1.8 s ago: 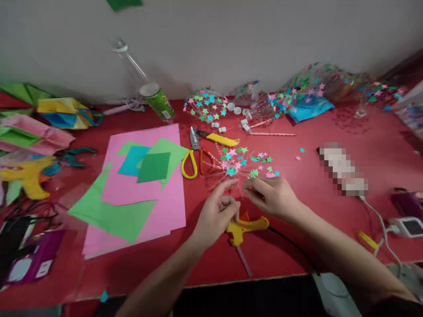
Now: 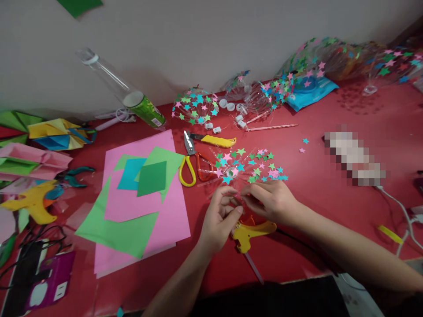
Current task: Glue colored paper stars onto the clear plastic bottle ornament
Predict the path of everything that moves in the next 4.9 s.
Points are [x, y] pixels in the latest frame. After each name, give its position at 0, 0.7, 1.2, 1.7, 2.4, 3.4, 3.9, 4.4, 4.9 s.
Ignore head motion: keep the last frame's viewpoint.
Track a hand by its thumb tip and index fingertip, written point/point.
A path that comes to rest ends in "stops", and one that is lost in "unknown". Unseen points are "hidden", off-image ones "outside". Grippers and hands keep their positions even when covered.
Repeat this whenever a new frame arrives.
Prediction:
pink paper star: [237, 195] [238, 196] [237, 195] [237, 195] [236, 195] [236, 192] [236, 186] [240, 187] [240, 184]
left hand: [242, 205]/[236, 194] [239, 199]/[237, 196] [237, 195]/[237, 197] [238, 196]/[235, 198] [238, 196]/[235, 199] [237, 197]/[234, 193] [235, 196]/[232, 191] [240, 193]/[240, 189] [238, 189]/[240, 187]
right hand: [244, 197]/[244, 197] [242, 196]/[243, 197] [241, 197]/[243, 199] [241, 198]/[243, 200] [241, 195]/[241, 197] [241, 193]/[242, 196] [245, 190]/[242, 187] [247, 190]/[243, 190] [251, 188]/[243, 180]

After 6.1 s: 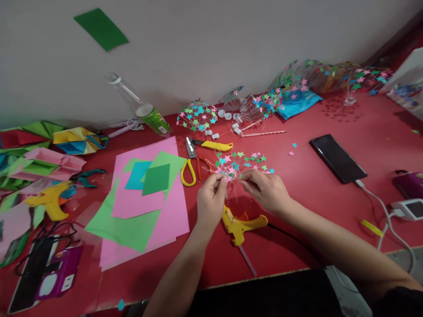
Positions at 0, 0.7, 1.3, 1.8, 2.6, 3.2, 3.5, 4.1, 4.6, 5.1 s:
left hand: [227, 178]/[228, 182] [229, 179]/[230, 186] [227, 182]/[230, 184] [227, 182]/[230, 182] [217, 182]/[219, 177] [207, 181]/[209, 177] [233, 190]/[235, 183] [198, 198]/[202, 204] [201, 177]/[194, 176] [202, 180]/[198, 179]
right hand: [243, 179]/[244, 182] [236, 186]/[232, 182] [237, 186]/[236, 188] [243, 183]/[240, 180] [338, 132]/[337, 128] [267, 160]/[266, 163] [247, 181]/[245, 185] [266, 172]/[271, 185] [261, 176]/[260, 176] [253, 177]/[253, 180]

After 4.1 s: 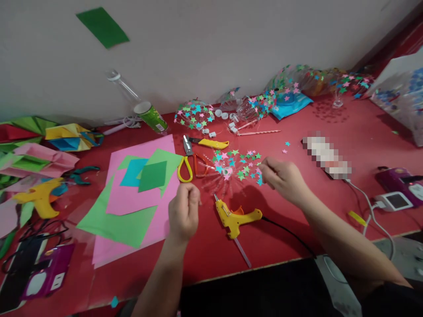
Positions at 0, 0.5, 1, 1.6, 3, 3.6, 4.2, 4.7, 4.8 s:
yellow hot glue gun: [235, 219] [235, 219] [235, 219] [235, 219] [233, 220] [235, 226] [251, 198] [251, 194] [251, 194]
green paper star: hidden hidden hidden hidden [215, 185] [193, 175] [212, 183] stops
left hand: [195, 191]/[198, 197] [198, 172]/[191, 171] [198, 175]/[195, 174] [199, 177]/[198, 177] [210, 187]/[211, 193] [190, 179]/[191, 180] [208, 185]/[210, 190] stops
right hand: [259, 166]/[265, 179] [256, 173]/[255, 173] [248, 173]/[249, 177] [248, 174]/[248, 175] [242, 220]/[239, 217] [245, 228]/[233, 219] [243, 213]/[249, 211] [244, 206]/[251, 209] [243, 206]/[249, 208]

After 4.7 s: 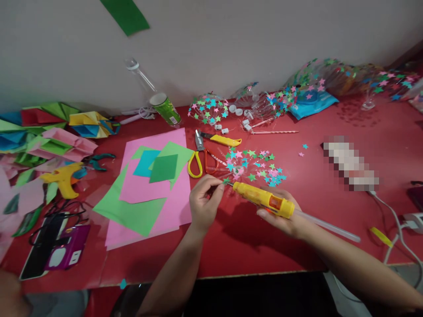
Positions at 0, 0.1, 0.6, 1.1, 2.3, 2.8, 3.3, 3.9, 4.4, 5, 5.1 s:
yellow hot glue gun: [266, 199] [266, 199] [266, 199] [266, 198] [235, 227] [242, 225] stops
green paper star: [226, 181] [226, 181] [226, 181] [225, 181] [212, 179] [238, 193] [248, 205] [276, 180] [271, 183] [247, 199] [245, 200]
left hand: [222, 184]/[224, 190] [221, 184]/[223, 190] [220, 184]/[223, 190] [221, 184]/[223, 190] [208, 182]/[209, 185] [232, 194]/[233, 198] [244, 204]/[244, 207] [235, 196]/[238, 193] [229, 199]/[237, 191] [241, 192]/[244, 191] [242, 192]/[245, 191]
right hand: [258, 211]/[264, 214] [257, 211]/[262, 213] [255, 210]/[258, 212] [257, 208]/[258, 207] [251, 231]/[239, 222] [249, 220]/[247, 216] [257, 209]/[253, 208] [277, 180]/[281, 184] [273, 184]/[277, 188] [252, 200]/[250, 203] [251, 201]/[248, 204]

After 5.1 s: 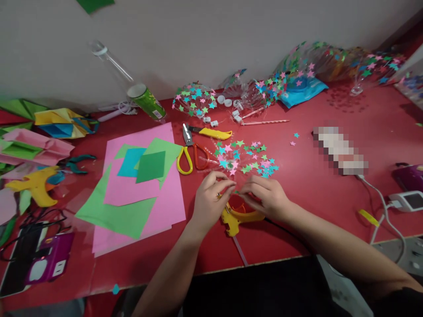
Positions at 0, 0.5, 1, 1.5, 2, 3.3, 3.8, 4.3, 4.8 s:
clear plastic bottle ornament with stars: [229, 162] [234, 162] [240, 168] [235, 164] stops
green paper star: [237, 193] [238, 190] [241, 191] [246, 184] [234, 202] [237, 189] stops
pink paper star: [233, 172] [237, 174] [238, 177] [238, 179] [230, 174] [235, 170] [235, 170] [234, 168] [236, 172]
left hand: [234, 186]/[237, 184] [237, 186]/[241, 184] [235, 185]/[235, 181] [229, 182]/[226, 181] [230, 183]/[228, 181] [235, 192]/[238, 187] stops
right hand: [243, 194]/[239, 197] [245, 192]/[241, 194] [247, 198]/[241, 197] [250, 186]/[251, 188] [240, 202]/[242, 204] [244, 192]/[240, 192] [243, 192]/[240, 191] stops

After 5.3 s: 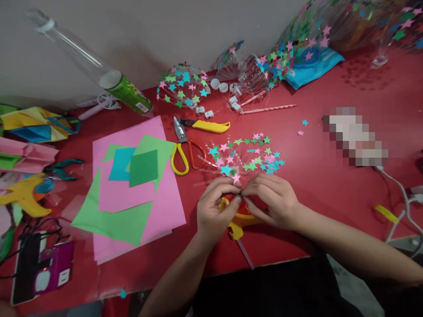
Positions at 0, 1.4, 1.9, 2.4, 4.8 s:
clear plastic bottle ornament with stars: [232, 166] [223, 179] [213, 179] [210, 180] [211, 169]
green paper star: [240, 194] hidden [201, 217] [209, 223] [232, 219]
pink paper star: [236, 178] hidden [198, 189] [202, 192] [219, 190]
left hand: [238, 195]/[242, 192] [198, 189]/[202, 184] [193, 182]/[194, 178] [195, 181]/[195, 179] [209, 175]/[205, 167]
right hand: [248, 198]/[242, 199] [251, 181]/[239, 173] [245, 186]/[243, 171] [229, 181]/[223, 170] [271, 132]/[263, 135]

